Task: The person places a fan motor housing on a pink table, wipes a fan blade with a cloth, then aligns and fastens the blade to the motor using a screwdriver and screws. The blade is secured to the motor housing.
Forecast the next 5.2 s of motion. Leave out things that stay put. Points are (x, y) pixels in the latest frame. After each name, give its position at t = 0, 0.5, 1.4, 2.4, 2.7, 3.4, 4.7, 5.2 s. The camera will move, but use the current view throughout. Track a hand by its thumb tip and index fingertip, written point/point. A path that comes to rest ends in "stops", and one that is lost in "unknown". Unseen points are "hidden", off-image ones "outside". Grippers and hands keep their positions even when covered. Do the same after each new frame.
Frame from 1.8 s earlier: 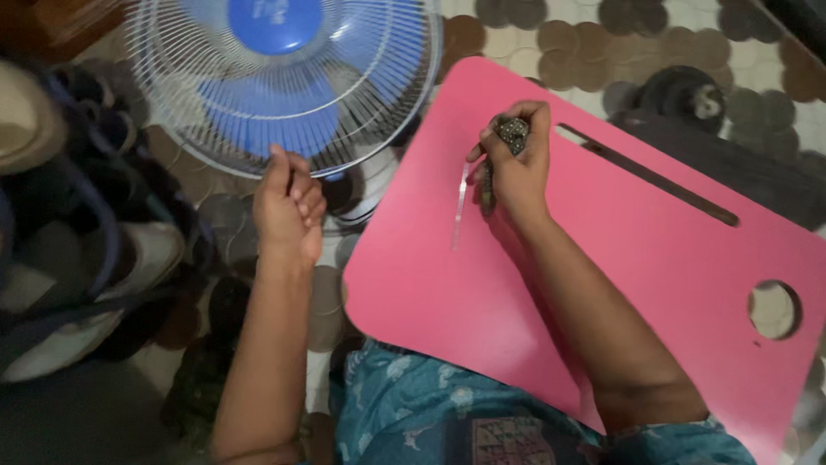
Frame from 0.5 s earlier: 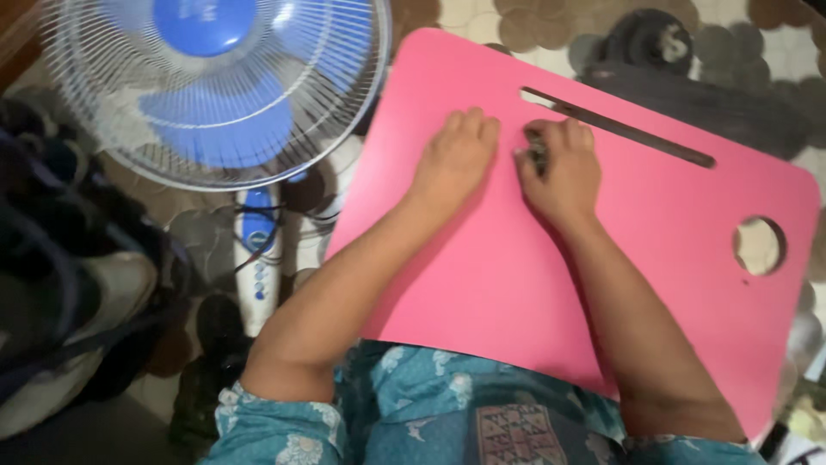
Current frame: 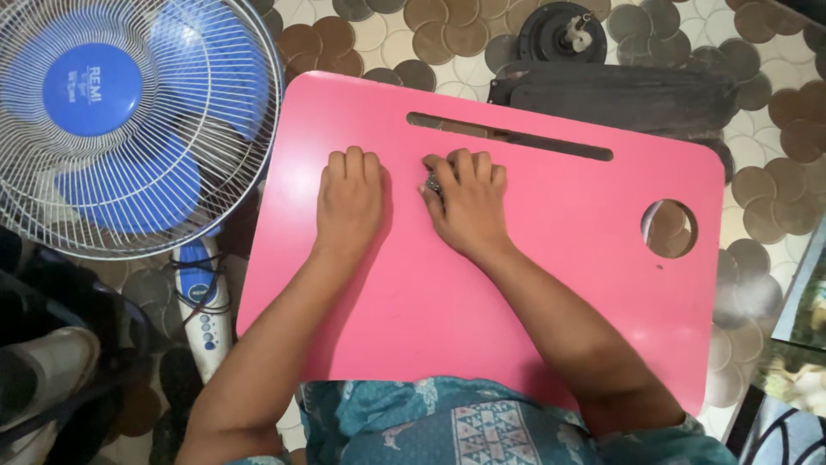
dark green patterned cloth: (434, 185) (440, 177) (499, 149) (504, 132) (504, 131) (502, 129) (496, 140) (387, 120)
round black fan motor housing: (563, 37) (563, 37) (563, 37) (563, 37) (563, 37) (553, 47) outside (532, 143)
left hand: (381, 174)/(374, 169) (386, 175)/(375, 165) (501, 153)/(510, 114) (513, 150)/(516, 131) (506, 150)/(515, 130) (509, 147)/(513, 128) (508, 157)/(511, 141) (399, 101)/(401, 90)
right hand: (421, 189)/(427, 161) (423, 183)/(439, 150) (491, 165)/(529, 121) (580, 62)/(570, 34) (573, 58)/(578, 46) (567, 62)/(580, 63) outside (567, 96)/(579, 113)

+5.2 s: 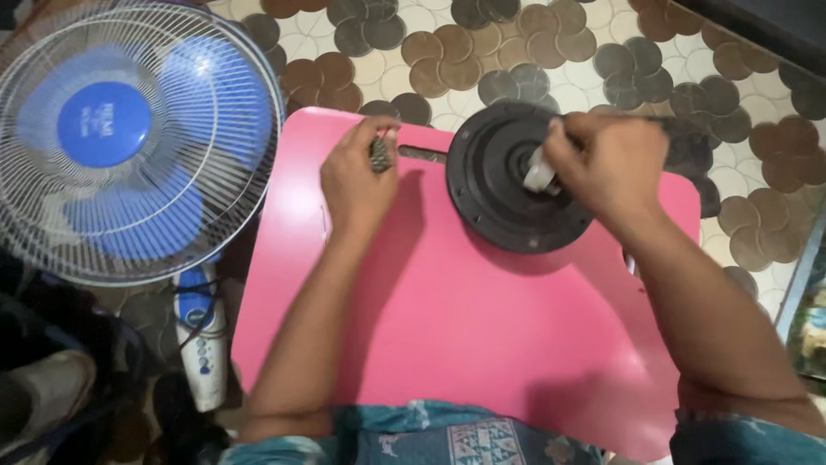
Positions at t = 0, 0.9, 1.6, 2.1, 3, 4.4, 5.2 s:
dark green patterned cloth: (379, 154) (332, 232) (384, 225) (599, 263) (591, 269) (590, 261) (574, 216)
round black fan motor housing: (521, 177) (439, 219) (420, 202) stops
long black fan blade: (671, 142) (671, 142) (671, 142) (671, 142) (636, 86) (713, 224) (748, 223)
stack of black fan blades: (703, 194) (703, 194) (703, 194) (703, 194) (703, 194) (689, 243) hidden
left hand: (391, 135)/(393, 125) (337, 214)/(337, 202) (406, 189)/(414, 180) (611, 249)/(619, 221) (599, 252)/(605, 225) (594, 247)/(604, 222) (583, 206)/(569, 158)
right hand: (554, 129)/(567, 144) (442, 188)/(464, 205) (526, 155)/(546, 159) (662, 172)/(673, 137) (592, 194)/(579, 121) (711, 240)/(717, 234) (641, 158)/(649, 138)

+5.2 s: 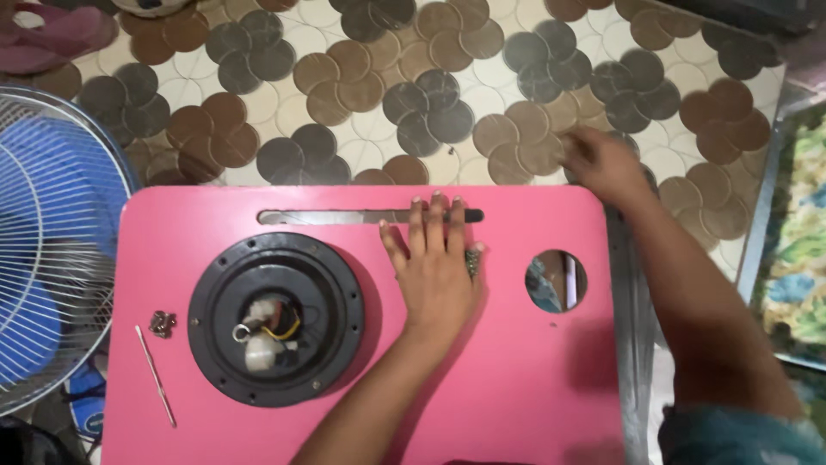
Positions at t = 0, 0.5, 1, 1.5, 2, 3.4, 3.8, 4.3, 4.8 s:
dark green patterned cloth: (471, 262) (470, 240) (466, 237) (470, 238) (213, 284) (139, 340) (304, 407) (157, 334) (132, 305)
bunch of small screws: (163, 323) (163, 323) (163, 323) (163, 323) (163, 323) (170, 301) (170, 292) stops
round black fan motor housing: (276, 319) (276, 319) (276, 319) (276, 319) (276, 319) (276, 319) (276, 319) (263, 292) (306, 268)
single small screw: (450, 151) (450, 151) (435, 120) (412, 75) hidden hidden hidden hidden hidden
left hand: (482, 248)/(455, 200) (491, 227)/(450, 179) (483, 226)/(442, 175) (478, 224)/(451, 181) (228, 251)/(229, 236) (162, 308)/(141, 294) (307, 356)/(316, 342) (186, 316)/(167, 289) (240, 297)/(215, 266)
right hand: (563, 162)/(571, 138) (468, 139)/(450, 130) (460, 142)/(462, 144) (430, 76)/(418, 70) (274, 183)/(270, 173) (294, 195)/(279, 188) (515, 209)/(510, 197) (246, 312)/(246, 254) (315, 258)/(308, 233)

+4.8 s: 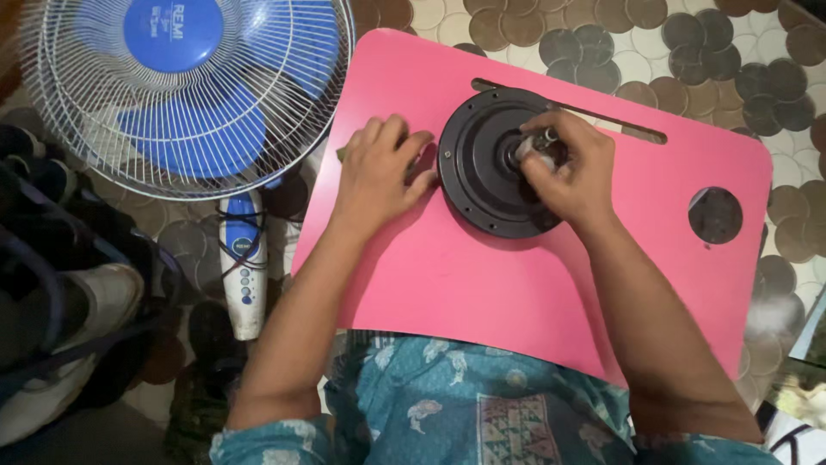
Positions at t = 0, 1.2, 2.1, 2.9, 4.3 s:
dark green patterned cloth: (343, 154) (723, 233) hidden hidden hidden
round black fan motor housing: (508, 163) (490, 167) stops
long black fan blade: hidden hidden (686, 270) (678, 260) (663, 233)
left hand: (431, 176)/(427, 139) (711, 235)/(718, 165) (731, 275)/(753, 252) (643, 260)/(662, 253) (609, 218)/(637, 226)
right hand: (530, 152)/(531, 128) (760, 240)/(758, 237) (667, 311)/(729, 297) (724, 323)/(743, 234) (718, 238)/(750, 213)

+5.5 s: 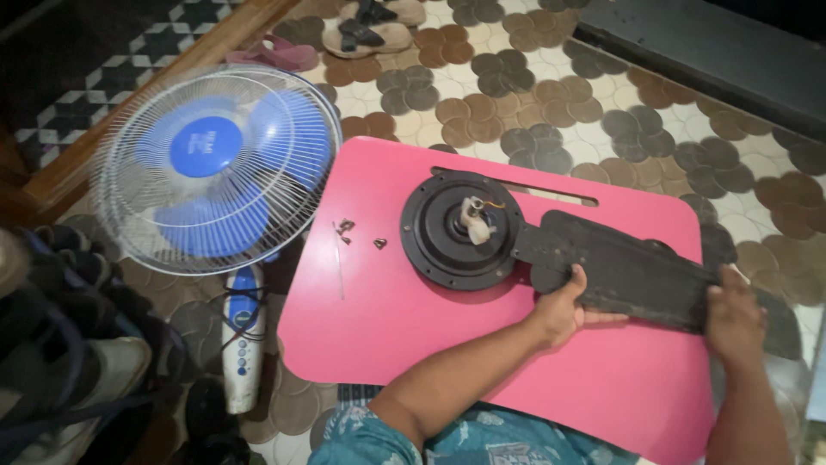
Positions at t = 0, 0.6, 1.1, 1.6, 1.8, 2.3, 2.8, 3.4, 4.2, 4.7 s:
dark green patterned cloth: hidden hidden (622, 252) (611, 257) (563, 279) (589, 285) (614, 291) (704, 294) (734, 308) hidden
long black fan blade: (645, 278) (658, 290) (684, 297) (693, 299) (701, 293) (691, 294) (692, 290) (688, 293) (604, 272) (600, 272)
left hand: (578, 265)/(611, 266) (564, 269)/(598, 268) (540, 255)/(594, 254) (546, 245)/(572, 228) (540, 236)/(568, 220) (532, 242)/(567, 221) (535, 237)/(572, 224) (539, 235)/(570, 216) (593, 277)/(594, 269) (593, 279)/(596, 275)
right hand: (711, 285)/(722, 260) (592, 298)/(600, 253) (635, 274)/(624, 239) (597, 280)/(617, 243) (581, 298)/(573, 262) (582, 254)/(576, 230) (629, 320)/(617, 292) (662, 322)/(709, 281) (736, 317)/(732, 309) (737, 297)/(735, 295)

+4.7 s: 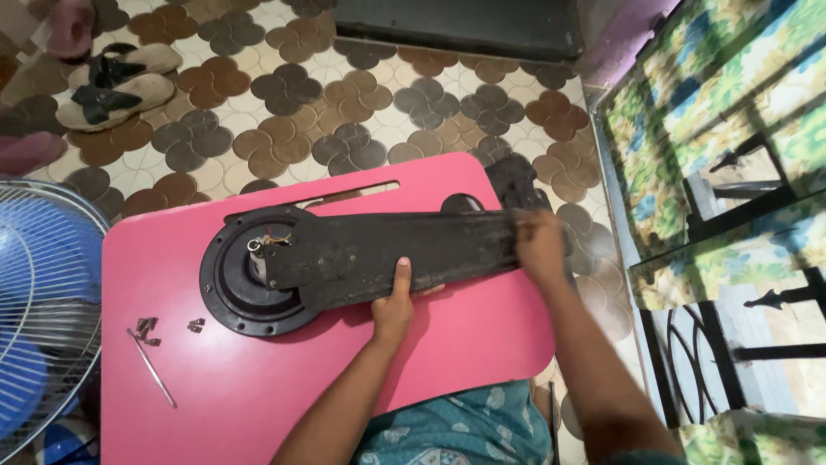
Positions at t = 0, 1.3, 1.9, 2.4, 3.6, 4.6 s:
dark green patterned cloth: hidden hidden hidden (552, 222) (550, 256) (546, 229)
right hand: (519, 219)/(519, 219) (509, 265)/(506, 256) (487, 224)/(478, 211) (557, 224)/(554, 212) (548, 258)/(547, 253) (543, 225)/(546, 222)

